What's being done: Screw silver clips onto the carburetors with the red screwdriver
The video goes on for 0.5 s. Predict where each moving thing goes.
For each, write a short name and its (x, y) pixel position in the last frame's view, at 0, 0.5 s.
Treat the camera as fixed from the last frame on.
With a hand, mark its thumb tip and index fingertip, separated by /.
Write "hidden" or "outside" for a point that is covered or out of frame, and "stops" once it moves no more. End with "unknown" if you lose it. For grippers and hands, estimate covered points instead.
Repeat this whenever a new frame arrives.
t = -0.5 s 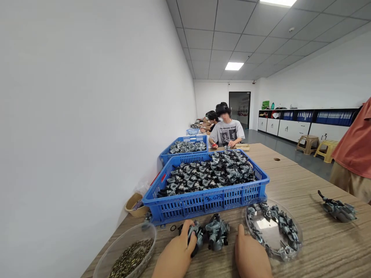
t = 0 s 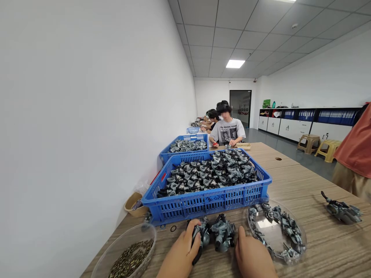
left hand: (195, 232)/(201, 225) (191, 252)/(196, 239)

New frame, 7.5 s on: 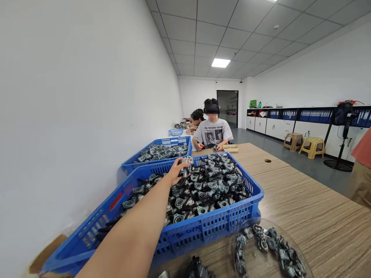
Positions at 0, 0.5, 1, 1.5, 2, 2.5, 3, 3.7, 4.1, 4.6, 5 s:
silver and black carburetor: hidden outside outside outside outside (180, 277) stops
silver carburetor with black hose: hidden (174, 164) outside outside outside outside stops
silver and black carburetor with brass fitting: (185, 165) (161, 160) outside outside outside outside outside outside outside outside outside
left hand: (190, 161)/(188, 161) (171, 157)/(158, 151) outside outside outside/(161, 271) outside unknown

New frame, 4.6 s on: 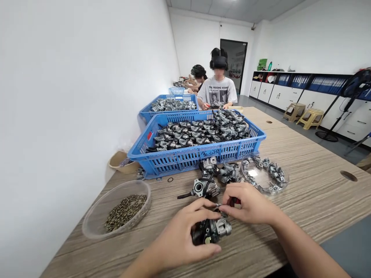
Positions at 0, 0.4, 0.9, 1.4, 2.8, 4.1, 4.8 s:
silver and black carburetor with brass fitting: (210, 230) (212, 231) (208, 232) (208, 237) (219, 242) (229, 234) hidden
red screwdriver: (235, 202) (241, 203) (238, 210) hidden hidden hidden hidden
silver clip: (218, 207) (222, 214) (222, 232) (220, 238) (227, 237) hidden hidden
left hand: (217, 247)/(221, 220) (215, 237)/(222, 224) (217, 237)/(217, 226) (221, 242)/(216, 234) (236, 244)/(229, 228) (245, 252)/(236, 227) (236, 235)/(237, 223)
right hand: (220, 207)/(225, 207) (221, 214)/(228, 215) (223, 233)/(220, 229) (224, 233)/(219, 234) (166, 202)/(168, 204) (122, 212)/(127, 207) (132, 217)/(134, 210)

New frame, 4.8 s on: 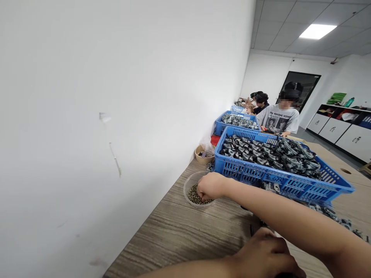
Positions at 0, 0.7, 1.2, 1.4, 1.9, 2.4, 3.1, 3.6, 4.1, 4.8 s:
silver and black carburetor with brass fitting: hidden hidden hidden (284, 273) outside (286, 272) (287, 268) (288, 266) (286, 267) (298, 264)
silver clip: hidden hidden hidden hidden outside outside outside (298, 277) outside outside
small brass screw: hidden hidden (200, 189) (207, 181) hidden hidden outside outside outside outside
left hand: outside/(299, 276) outside/(302, 277) outside/(299, 277) outside/(298, 277) outside outside/(303, 275) outside/(309, 275) outside/(309, 274) outside/(307, 275) outside
right hand: (204, 200)/(205, 195) (198, 201)/(199, 199) (198, 190)/(201, 187) (209, 182)/(209, 183) (328, 254)/(321, 260) (317, 262)/(318, 268) outside outside outside outside

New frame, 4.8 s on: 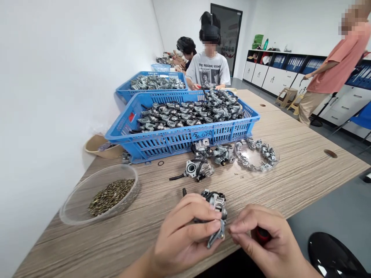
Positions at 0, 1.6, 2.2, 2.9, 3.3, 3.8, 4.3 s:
silver and black carburetor with brass fitting: (212, 207) (212, 207) (212, 207) (197, 204) (208, 201) (202, 191) (204, 191)
red screwdriver: (263, 234) (251, 228) (252, 209) (223, 206) (228, 198) (223, 184) (224, 184)
silver clip: (217, 233) (226, 251) (218, 211) (202, 196) (214, 192) (211, 186) (210, 191)
small brass screw: (229, 229) (226, 239) hidden hidden hidden hidden hidden
left hand: (220, 227)/(220, 227) (203, 252)/(224, 253) (221, 210)/(216, 212) (205, 199)/(202, 199) (216, 196)/(212, 194) (210, 190)/(208, 186) (208, 195)/(212, 178)
right hand: (231, 232)/(230, 235) (226, 246)/(223, 237) (227, 211)/(223, 203) (209, 215)/(208, 199) (220, 208)/(222, 199) (216, 194)/(218, 187) (216, 195)/(217, 187)

